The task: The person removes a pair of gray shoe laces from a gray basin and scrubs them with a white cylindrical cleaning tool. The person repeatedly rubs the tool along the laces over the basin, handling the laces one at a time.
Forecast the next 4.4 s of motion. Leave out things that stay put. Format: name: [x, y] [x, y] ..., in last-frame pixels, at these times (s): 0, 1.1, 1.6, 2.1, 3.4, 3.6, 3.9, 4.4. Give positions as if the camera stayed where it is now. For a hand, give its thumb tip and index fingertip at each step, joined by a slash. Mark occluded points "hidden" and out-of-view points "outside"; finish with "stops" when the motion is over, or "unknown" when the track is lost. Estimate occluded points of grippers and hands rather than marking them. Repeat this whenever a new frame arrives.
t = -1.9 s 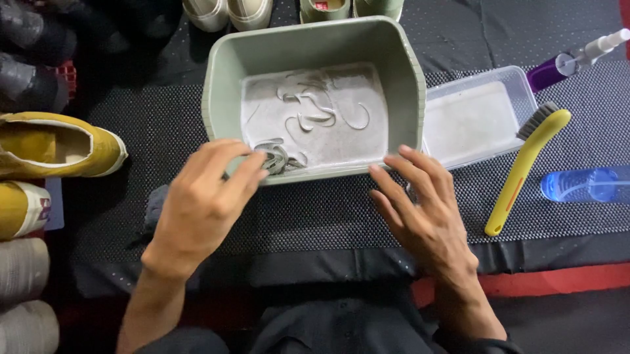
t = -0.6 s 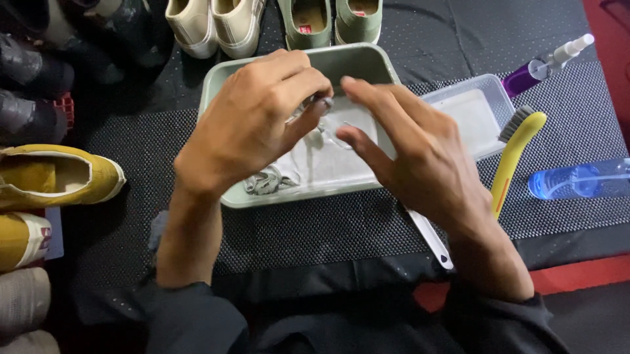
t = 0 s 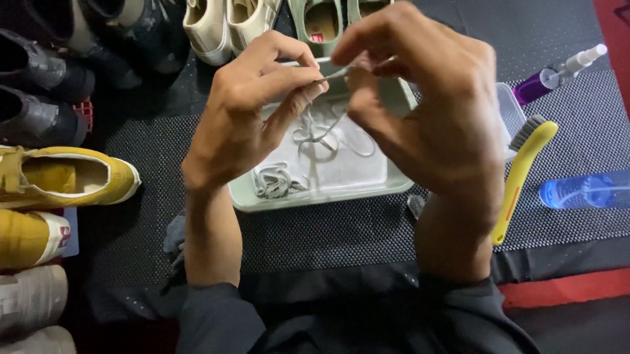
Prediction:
gray shoelace: [317, 113] [325, 125] [331, 122] [344, 123] [352, 155] [346, 144] stops
left hand: [320, 85]/[320, 81] [320, 93]/[323, 90] [333, 100]/[326, 100] [310, 89]/[304, 97] [312, 114]/[321, 125] [324, 119]/[337, 121] [306, 113]/[294, 133] [324, 88]/[313, 124]
right hand: [362, 63]/[341, 62] [333, 91]/[331, 86] [373, 87]/[353, 79] [489, 106]/[470, 62] [500, 78]/[503, 61] [398, 81]/[396, 83] [423, 127]/[438, 103] [482, 215]/[491, 197]

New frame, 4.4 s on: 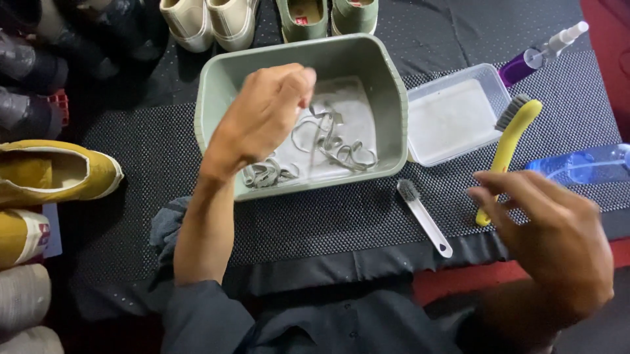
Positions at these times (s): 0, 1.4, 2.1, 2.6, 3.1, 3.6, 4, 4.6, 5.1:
gray shoelace: [330, 138] [335, 135] [328, 136] [316, 137] [310, 132] [300, 133] [297, 125] [285, 127] [278, 130]
blue spray bottle: [583, 166] [436, 174] [432, 169] [568, 165] [554, 168] stops
small white brush: [425, 219] [425, 219] [425, 219] [425, 219] [425, 219] [402, 203] [310, 130] [308, 151] [300, 141]
left hand: [305, 74]/[295, 112] [337, 127]/[348, 95] [318, 102]/[341, 96] [305, 99]/[319, 90] [318, 128]/[312, 85] [285, 95]/[307, 94] [288, 97]/[311, 103] [275, 94]/[299, 95] [272, 94]/[297, 96]
right hand: [468, 200]/[477, 182] [398, 188]/[410, 174] [410, 172]/[427, 141] [595, 131]/[595, 139] [496, 184]/[501, 189] [415, 224]/[415, 211] [349, 152]/[334, 126] [328, 146]/[317, 145] [330, 149]/[323, 138]

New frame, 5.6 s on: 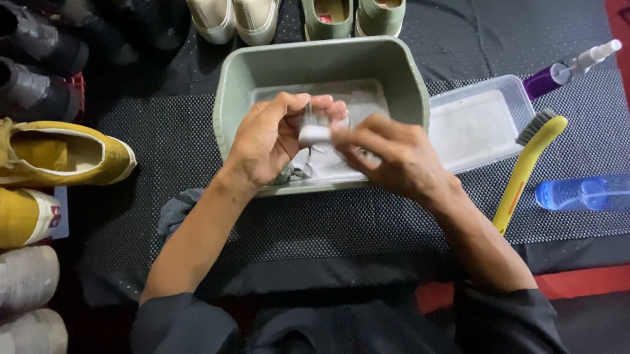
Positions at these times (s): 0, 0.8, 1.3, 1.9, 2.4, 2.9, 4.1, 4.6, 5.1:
gray shoelace: [309, 123] [303, 125] [302, 135] [303, 134] [308, 146] [306, 136] [308, 131] [309, 146] [309, 152]
small white brush: [335, 139] [339, 147] [332, 156] [333, 164] [345, 136] [338, 155] [338, 149] [340, 132] [340, 137]
right hand: [348, 150]/[338, 144] [351, 150]/[340, 137] [342, 154]/[330, 147] [343, 164]/[328, 156] [352, 149]/[337, 136] [346, 154]/[333, 147] [347, 150]/[334, 143] [352, 142]/[337, 134] [352, 145]/[338, 137]

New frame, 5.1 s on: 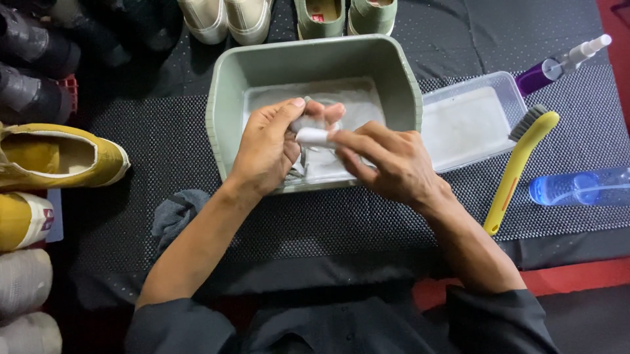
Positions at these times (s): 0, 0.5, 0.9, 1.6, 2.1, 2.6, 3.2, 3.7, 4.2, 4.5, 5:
gray shoelace: [303, 153] [302, 158] [300, 158] [301, 161] [300, 165] [298, 143] [306, 149] [304, 153] [300, 149] [309, 151] [305, 130]
small white brush: [333, 140] [329, 143] [329, 143] [330, 145] [331, 148] [333, 155] [341, 141] [341, 152] [341, 140] [346, 137] [335, 153]
right hand: [347, 146]/[333, 138] [344, 145]/[328, 137] [343, 149]/[326, 139] [347, 151]/[328, 143] [348, 154]/[332, 144] [349, 158]/[333, 152] [353, 152]/[344, 142] [354, 160]/[346, 149] [347, 152]/[343, 141] [346, 148]/[344, 136] [350, 160]/[337, 146]

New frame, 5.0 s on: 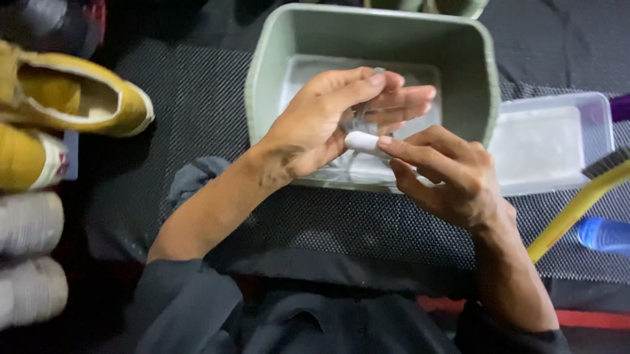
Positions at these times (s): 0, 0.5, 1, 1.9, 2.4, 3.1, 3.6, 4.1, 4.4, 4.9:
gray shoelace: [360, 120] [353, 140] [355, 117] [354, 106] [351, 128] [348, 132] [348, 108] [351, 103] [351, 125] [346, 108]
small white brush: [384, 149] [386, 131] [377, 141] [381, 131] [395, 117] [385, 126] [386, 132] [385, 127] [391, 121] [383, 148]
left hand: [382, 78]/[401, 91] [368, 75]/[390, 92] [364, 82]/[394, 92] [362, 73]/[389, 76] [363, 72]/[392, 81] [363, 75]/[388, 77] [359, 73]/[385, 74] [360, 73]/[385, 77] [363, 72]/[389, 74] [355, 68]/[379, 73]
right hand: [398, 159]/[390, 143] [397, 142]/[391, 123] [391, 148]/[378, 133] [389, 146]/[382, 125] [395, 138]/[395, 115] [395, 140]/[382, 131] [399, 142]/[385, 129] [394, 146]/[386, 138] [402, 136]/[389, 126] [395, 150]/[383, 140]

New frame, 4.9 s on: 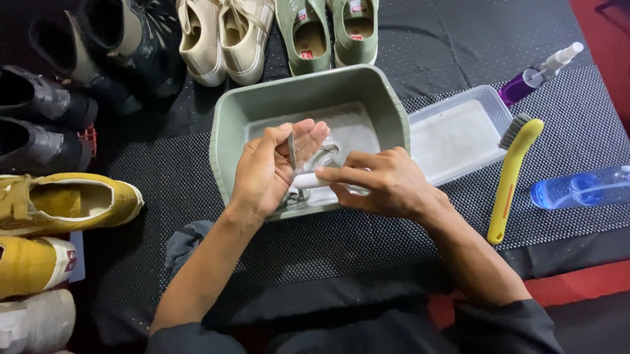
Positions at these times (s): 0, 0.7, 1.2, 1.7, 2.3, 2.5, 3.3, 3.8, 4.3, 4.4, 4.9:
gray shoelace: [292, 157] [294, 157] [294, 149] [294, 148] [294, 147] [296, 148] [301, 169] [303, 159] [298, 148] [298, 165] [298, 173]
small white brush: [327, 180] [326, 175] [327, 163] [326, 164] [327, 164] [328, 163] [332, 160] [341, 145] [325, 165] [330, 153] [326, 161]
left hand: [289, 127]/[310, 124] [292, 126]/[315, 124] [292, 125]/[315, 123] [291, 124]/[314, 121] [294, 126]/[314, 118] [300, 129]/[311, 115] [311, 138]/[319, 116] [297, 126]/[317, 114] [284, 118]/[317, 118] [287, 119]/[317, 119] [296, 129]/[311, 116]
right hand: [338, 178]/[323, 174] [337, 178]/[324, 173] [341, 169]/[325, 160] [337, 168]/[320, 159] [338, 169]/[320, 159] [339, 169]/[322, 158] [341, 165]/[329, 149] [344, 157]/[337, 135] [338, 168]/[321, 157] [342, 163]/[329, 147] [340, 168]/[325, 156]

